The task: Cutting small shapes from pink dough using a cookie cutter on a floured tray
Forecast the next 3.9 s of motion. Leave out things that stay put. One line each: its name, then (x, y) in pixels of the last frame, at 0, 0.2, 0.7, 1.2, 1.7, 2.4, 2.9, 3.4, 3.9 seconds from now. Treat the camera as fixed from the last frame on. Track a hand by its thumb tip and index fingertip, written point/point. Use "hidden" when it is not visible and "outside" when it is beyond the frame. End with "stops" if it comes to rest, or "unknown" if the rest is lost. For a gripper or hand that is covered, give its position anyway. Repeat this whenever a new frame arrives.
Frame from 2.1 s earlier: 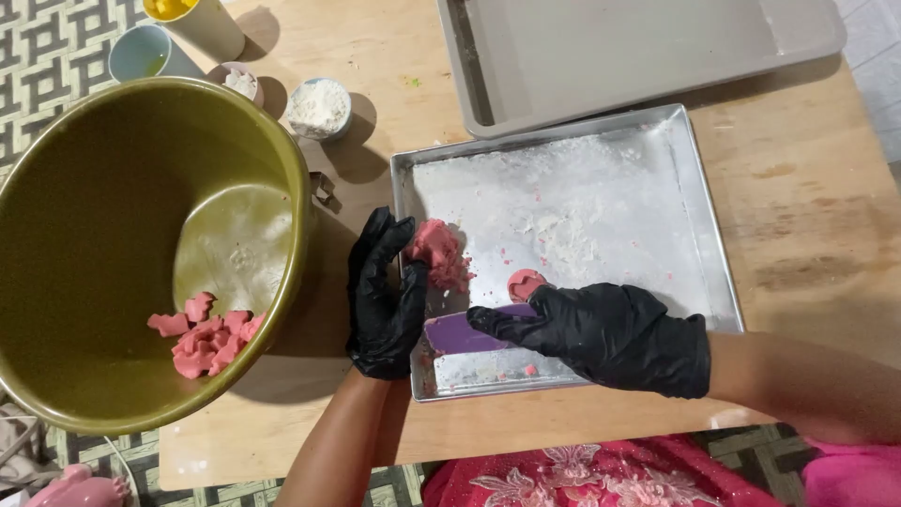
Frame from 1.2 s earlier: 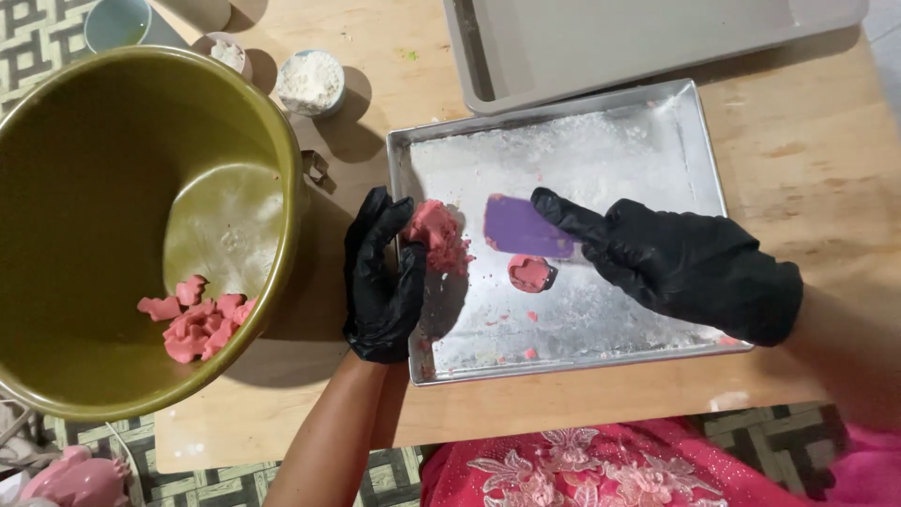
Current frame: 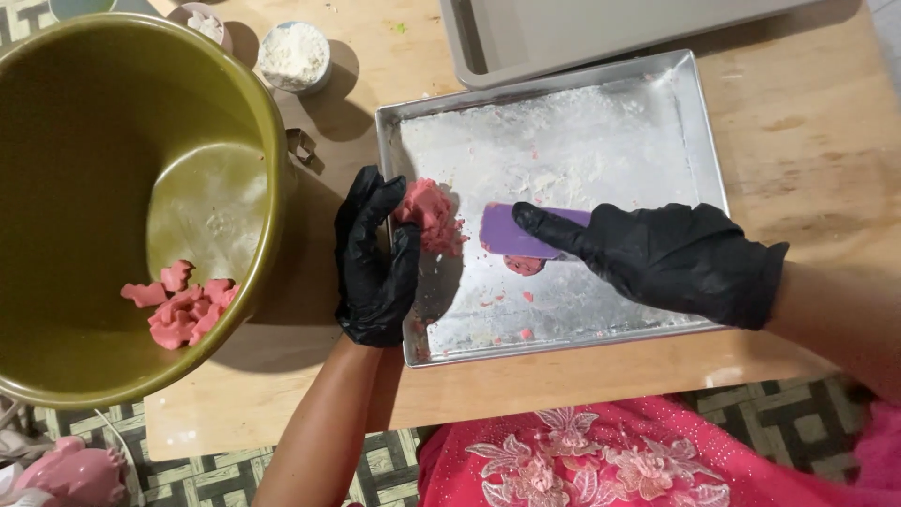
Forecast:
purple spatula: (549, 237) (550, 251) (560, 251) (500, 323) (512, 301) stops
right hand: (606, 268)/(533, 213) (605, 261)/(524, 252) (614, 282)/(543, 233) (543, 331)/(497, 304) (539, 249)/(503, 207) (545, 213)/(491, 211) (511, 237)/(473, 220) (514, 267)/(458, 246) (509, 268)/(449, 264)

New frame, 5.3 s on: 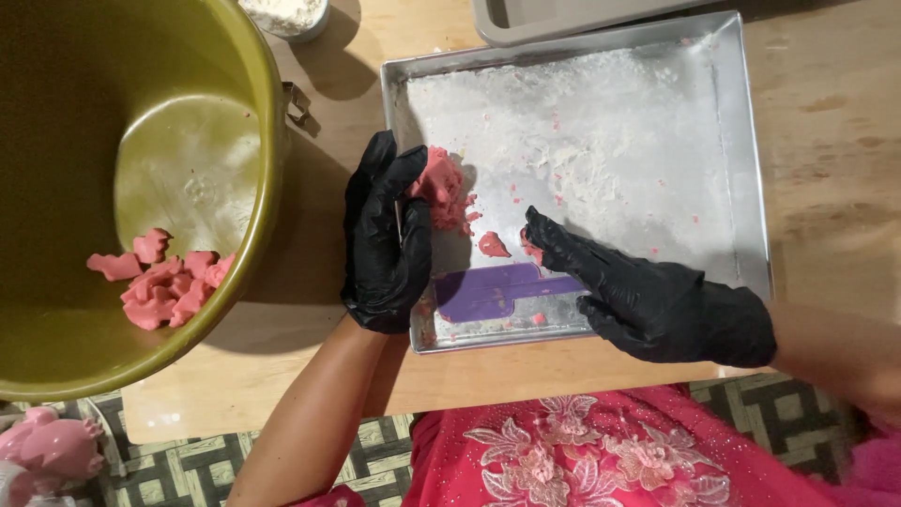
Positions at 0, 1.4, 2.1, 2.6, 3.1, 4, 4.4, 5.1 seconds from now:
right hand: (583, 300)/(542, 236) (553, 260)/(494, 222) (546, 234)/(498, 217) (544, 238)/(493, 217) (549, 246)/(497, 221) (548, 255)/(501, 227) (544, 257)/(500, 230) (539, 254)/(501, 230)

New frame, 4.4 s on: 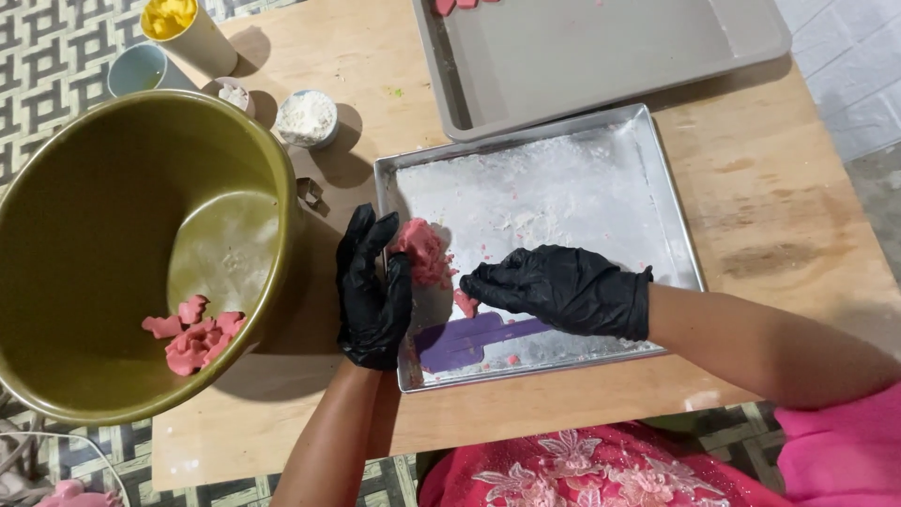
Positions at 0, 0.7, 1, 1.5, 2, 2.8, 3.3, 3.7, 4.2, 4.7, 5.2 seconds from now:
right hand: (501, 298)/(465, 278) (503, 298)/(471, 280) (505, 301)/(462, 279) (519, 309)/(467, 265) (514, 298)/(476, 255) (510, 300)/(474, 256) (535, 305)/(484, 281) (520, 305)/(474, 259) (515, 302)/(473, 272) (525, 304)/(478, 277) (521, 302)/(476, 278)

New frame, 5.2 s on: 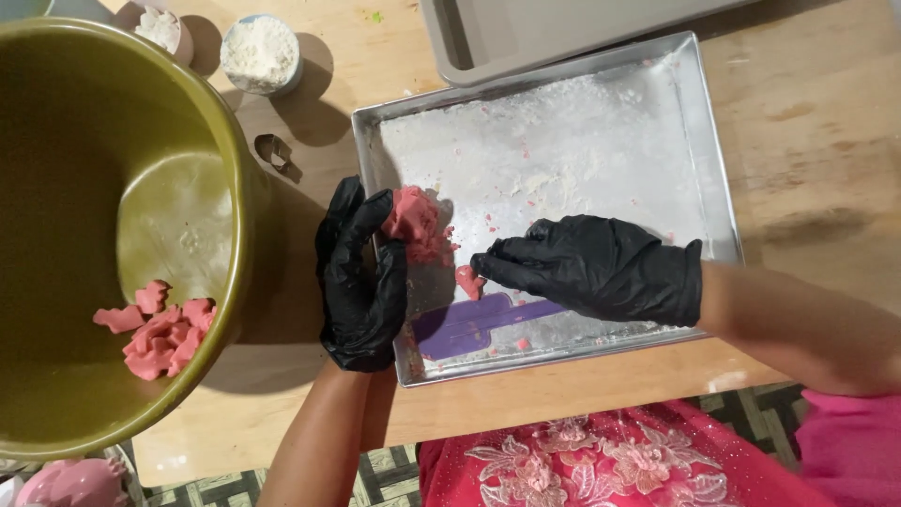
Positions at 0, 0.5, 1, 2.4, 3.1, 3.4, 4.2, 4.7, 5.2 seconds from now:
small metal cookie cutter: hidden hidden hidden (520, 245) (509, 255) (521, 261) (529, 280) (527, 291) (527, 294)
pink dough cut-out shape: hidden hidden hidden (522, 242) (511, 251) (523, 255) (527, 274) (528, 285) (529, 276)
left hand: (390, 245)/(382, 204) (390, 243)/(381, 201) (394, 246)/(388, 202) (541, 293)/(519, 195) (523, 276)/(498, 192) (534, 283)/(507, 202) (554, 285)/(520, 229) (553, 282)/(527, 241) (546, 275)/(524, 237)
right hand: (536, 289)/(484, 265) (533, 283)/(482, 246) (529, 261)/(486, 223) (530, 273)/(539, 147) (524, 274)/(515, 147) (505, 269)/(488, 197) (519, 279)/(475, 243) (523, 275)/(486, 240) (523, 274)/(500, 230)

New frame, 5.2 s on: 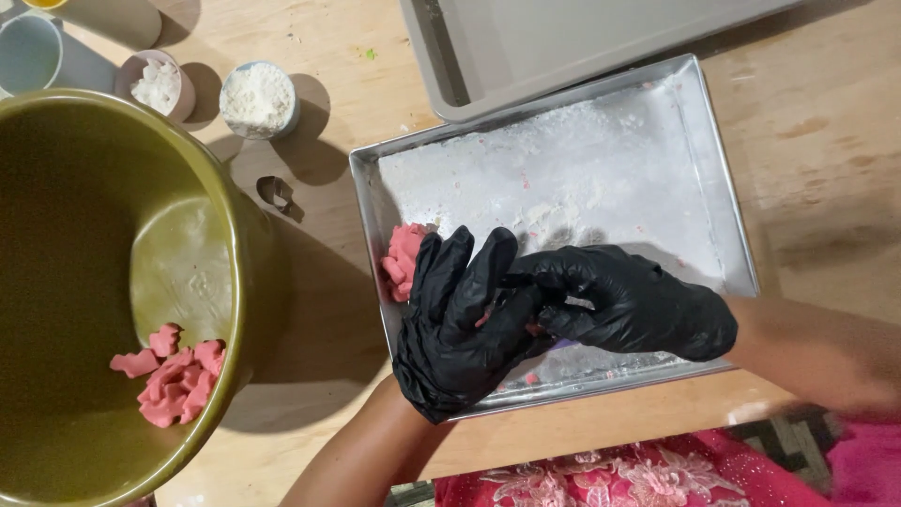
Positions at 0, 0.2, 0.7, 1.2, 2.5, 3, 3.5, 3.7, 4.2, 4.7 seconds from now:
small metal cookie cutter: (534, 328) (535, 327) (533, 311) (532, 312) (496, 277) (496, 277) (495, 275) (495, 268) (508, 277) (541, 258)
pink dough cut-out shape: (533, 317) (534, 313) (534, 304) (531, 299) outside outside outside outside outside hidden
left hand: (550, 314)/(526, 276) (553, 310)/(527, 271) (553, 313)/(528, 272) (463, 272)/(417, 228) (509, 299)/(469, 231) (506, 295)/(466, 228) (509, 295)/(472, 234) (510, 291)/(472, 229) (516, 307)/(506, 235) (501, 283)/(465, 207)
right hand: (528, 309)/(503, 266) (534, 315)/(506, 272) (526, 315)/(485, 259) (449, 256)/(444, 236) outside unknown

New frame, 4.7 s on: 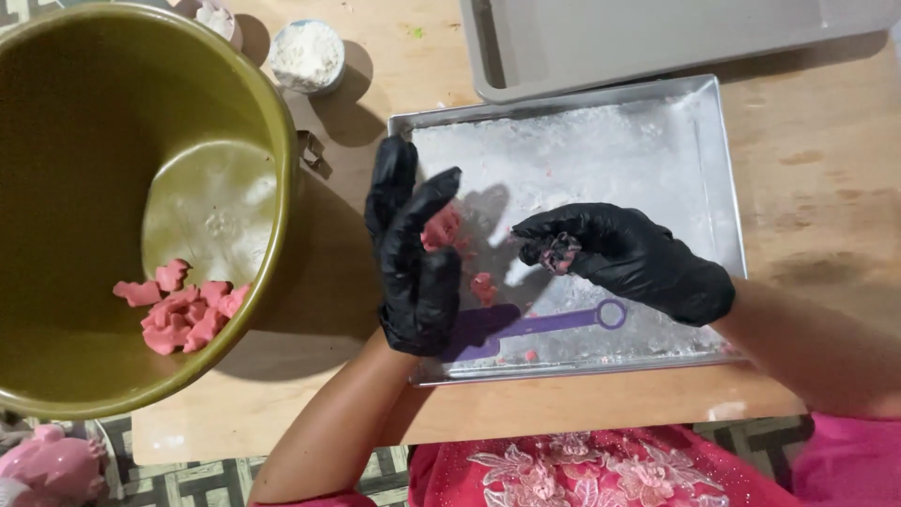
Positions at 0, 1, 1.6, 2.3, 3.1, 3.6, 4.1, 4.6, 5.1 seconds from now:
small metal cookie cutter: (558, 255) (508, 319) stops
small wad of pink dough: hidden hidden hidden hidden hidden (469, 203) (509, 160) (506, 162) (515, 172)
left hand: (525, 266)/(503, 190) (382, 220)/(364, 173) (372, 179)/(367, 133) (375, 181)/(368, 138) (375, 189)/(376, 144) (369, 195)/(376, 150) (369, 196)/(380, 158) stops
right hand: (546, 258)/(523, 219) (435, 249)/(413, 203) (429, 272)/(412, 236) (440, 253)/(430, 234) (440, 247)/(420, 223) (453, 214)/(433, 186) (481, 187)/(474, 165) (474, 184)/(464, 164) (491, 137)/(469, 136)

